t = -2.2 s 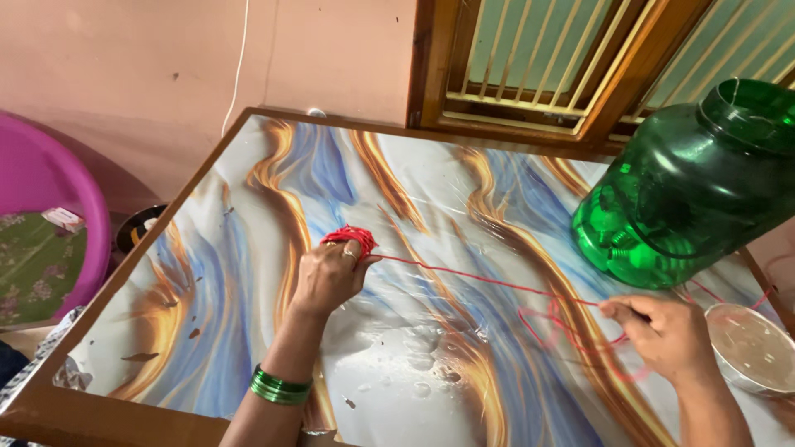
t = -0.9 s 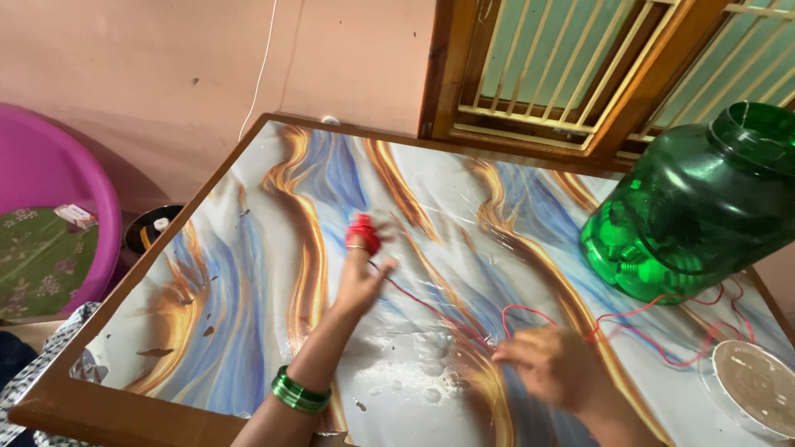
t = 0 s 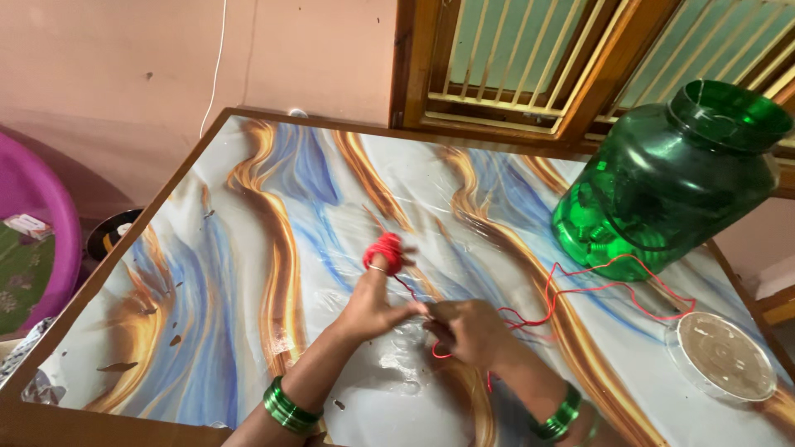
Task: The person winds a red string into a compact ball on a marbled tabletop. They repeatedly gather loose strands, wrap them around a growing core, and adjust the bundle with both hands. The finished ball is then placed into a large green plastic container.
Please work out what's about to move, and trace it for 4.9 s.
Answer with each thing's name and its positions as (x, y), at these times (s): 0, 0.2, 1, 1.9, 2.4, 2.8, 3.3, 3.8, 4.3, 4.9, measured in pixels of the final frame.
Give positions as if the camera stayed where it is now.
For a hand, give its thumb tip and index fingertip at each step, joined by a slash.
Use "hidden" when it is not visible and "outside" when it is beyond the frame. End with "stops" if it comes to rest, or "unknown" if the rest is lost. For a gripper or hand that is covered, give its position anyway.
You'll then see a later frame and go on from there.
red string bundle: (385, 255) (409, 284) (412, 329) (412, 313) (380, 253) (403, 307) (330, 263) (271, 254) (382, 288) (396, 266)
left hand: (422, 310)/(403, 251) (425, 329)/(409, 297) (418, 347)/(404, 342) (424, 347)/(407, 325) (388, 282)/(399, 245) (418, 336)/(396, 321) (346, 276)/(331, 275) (289, 258)/(272, 258) (396, 300)/(369, 305) (373, 266)/(407, 257)
right hand: (431, 329)/(425, 314) (455, 335)/(448, 322) (637, 213)/(638, 216) (482, 278)/(490, 273) (436, 337)/(427, 320) (472, 296)/(469, 294) (577, 234)/(573, 231) (639, 250)/(646, 240) (456, 329)/(465, 282) (439, 323)/(437, 319)

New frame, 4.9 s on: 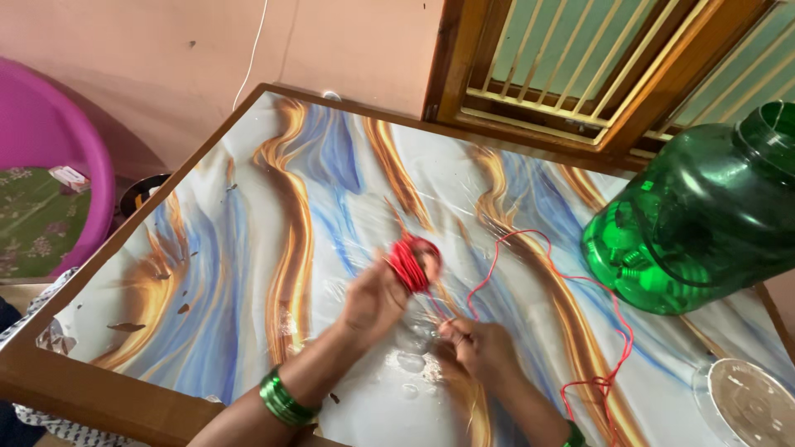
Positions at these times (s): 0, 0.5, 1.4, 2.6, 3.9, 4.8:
red string bundle: (412, 264) (448, 329) (440, 329) (433, 319) (439, 318) (398, 270)
left hand: (388, 261)/(425, 257) (462, 365)/(435, 340) (448, 368)/(442, 343) (430, 316)/(446, 320) (446, 359)/(435, 330) (424, 279)/(400, 285)
right hand: (449, 329)/(448, 325) (474, 334)/(474, 323) (476, 345)/(469, 332) (469, 329)/(466, 323) (456, 372)/(466, 362) (451, 351)/(446, 308)

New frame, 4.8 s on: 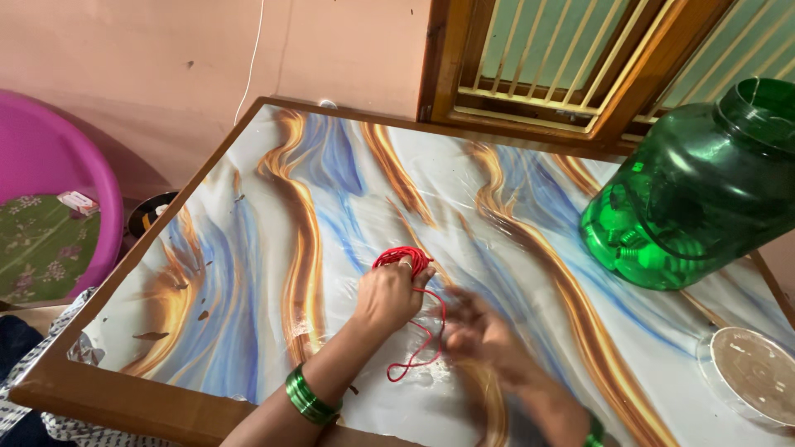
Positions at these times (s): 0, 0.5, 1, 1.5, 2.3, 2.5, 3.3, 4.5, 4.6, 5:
red string bundle: (404, 260) (434, 309) (434, 258) (444, 338) (460, 327) (465, 343) (495, 299) (722, 108) (714, 117) (627, 155)
large green plastic jar: (693, 190) (693, 190) (693, 190) (693, 190) (693, 190) (693, 190) (693, 190) (664, 210) (661, 212) (587, 233)
left hand: (430, 266)/(407, 274) (444, 319)/(425, 330) (462, 318)/(451, 263) (451, 359)/(445, 357) (466, 311)/(467, 334) (468, 319)/(476, 337) (460, 305)/(455, 291) (530, 330)/(530, 298) (525, 328)/(527, 298) (513, 234)/(493, 205)
right hand: (460, 332)/(452, 293) (521, 289)/(520, 284) (460, 327)/(457, 313) (497, 298)/(489, 289) (452, 347)/(464, 303) (448, 362)/(444, 305) (479, 310)/(495, 276) (664, 152)/(706, 151) (666, 149)/(710, 159) (620, 200)/(658, 194)

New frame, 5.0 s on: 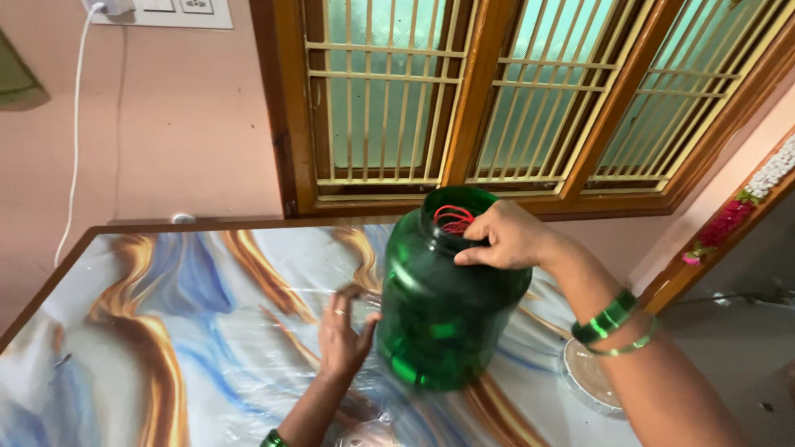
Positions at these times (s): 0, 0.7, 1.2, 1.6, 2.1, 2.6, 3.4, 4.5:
red string bundle: (455, 222) (433, 258) (446, 256) (425, 265) hidden hidden hidden hidden
large green plastic jar: (450, 292) (417, 334) (441, 336) (429, 350) (432, 344) (434, 344) (432, 348) (425, 346)
round silver jar lid: (595, 372) (595, 372) (589, 350) (494, 281) (442, 265) (441, 257) (442, 266) (431, 263)
left hand: (385, 313)/(361, 287) (453, 282)/(394, 278) (472, 284)/(433, 244) (402, 252)/(392, 233) (366, 302)/(360, 261) (419, 360)/(365, 280) (429, 354)/(390, 292) (424, 359)/(383, 292)
right hand: (461, 263)/(488, 250) (546, 261)/(533, 234) (569, 373)/(569, 305) (510, 329)/(474, 214) (463, 304)/(402, 222) (428, 284)/(432, 212) (441, 299)/(386, 231) (459, 312)/(423, 220)

